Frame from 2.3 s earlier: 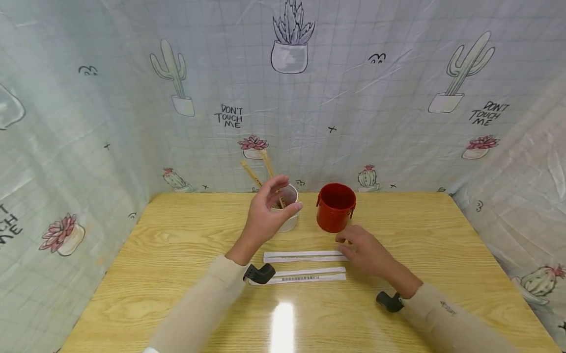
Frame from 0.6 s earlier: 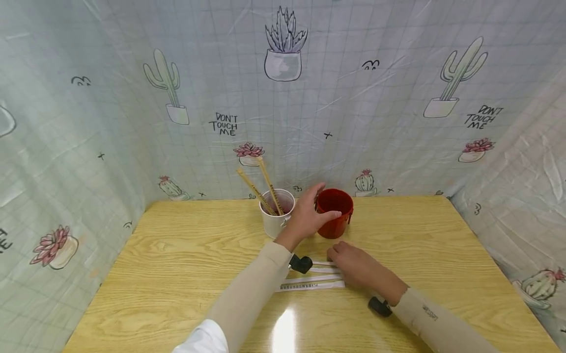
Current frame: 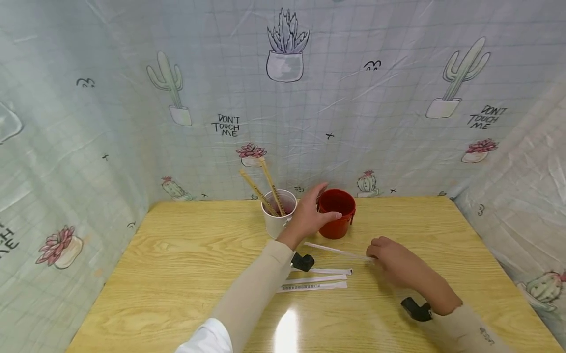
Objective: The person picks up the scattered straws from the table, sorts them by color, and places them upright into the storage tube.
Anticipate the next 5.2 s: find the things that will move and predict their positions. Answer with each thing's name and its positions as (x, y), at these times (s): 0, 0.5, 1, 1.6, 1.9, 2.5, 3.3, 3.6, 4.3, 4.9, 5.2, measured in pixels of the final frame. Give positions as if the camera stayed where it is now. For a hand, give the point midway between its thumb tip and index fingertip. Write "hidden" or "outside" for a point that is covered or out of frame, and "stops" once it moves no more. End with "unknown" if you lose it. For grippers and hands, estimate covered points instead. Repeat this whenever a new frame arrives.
white paper-wrapped straw: (340, 252) (360, 198) (374, 169) (362, 171) (357, 175) (347, 184) (329, 195) stops
right hand: (370, 262) (365, 226) (356, 199) (347, 196) (345, 198) (341, 202) (343, 207) (338, 228) (321, 267) (327, 271) (337, 269)

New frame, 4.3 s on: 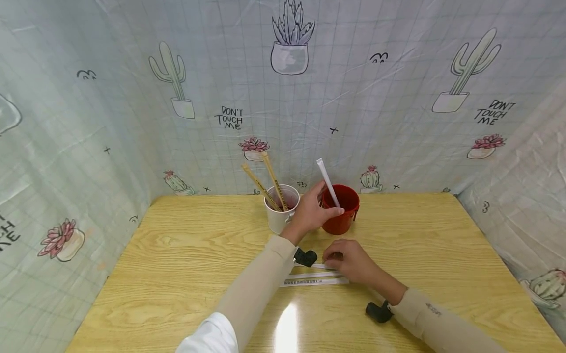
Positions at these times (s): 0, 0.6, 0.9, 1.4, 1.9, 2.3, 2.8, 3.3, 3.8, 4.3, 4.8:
white paper-wrapped straw: (316, 266) (310, 267) (317, 266) (339, 260) (363, 241) (352, 194) (355, 170) (330, 190) stops
right hand: (323, 263) (329, 267) (339, 265) (369, 260) (384, 250) (356, 211) (342, 188) (334, 194) (334, 221) (321, 274) (328, 280)

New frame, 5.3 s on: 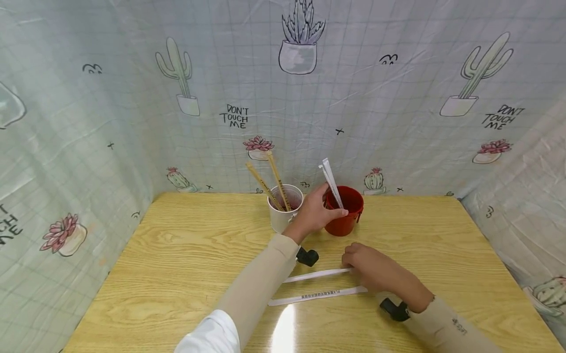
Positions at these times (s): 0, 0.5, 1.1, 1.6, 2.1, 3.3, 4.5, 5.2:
white paper-wrapped straw: (317, 275) (328, 265) (356, 251) (348, 223) (347, 184) (339, 171) (336, 188) (336, 188)
right hand: (348, 274) (362, 263) (384, 247) (372, 229) (357, 207) (343, 196) (338, 280) (336, 299)

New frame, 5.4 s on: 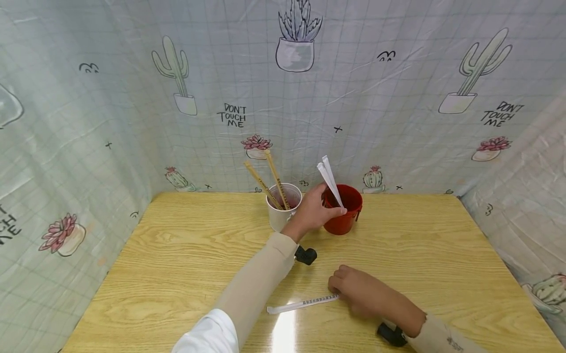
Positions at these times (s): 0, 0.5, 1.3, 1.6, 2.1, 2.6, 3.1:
white wrapped straw with printed text: (316, 301) (330, 297) (332, 259) (332, 246) (328, 227) (328, 207) (344, 173)
right hand: (337, 299) (353, 292) (353, 258) (352, 248) (347, 232) (345, 216) (348, 193)

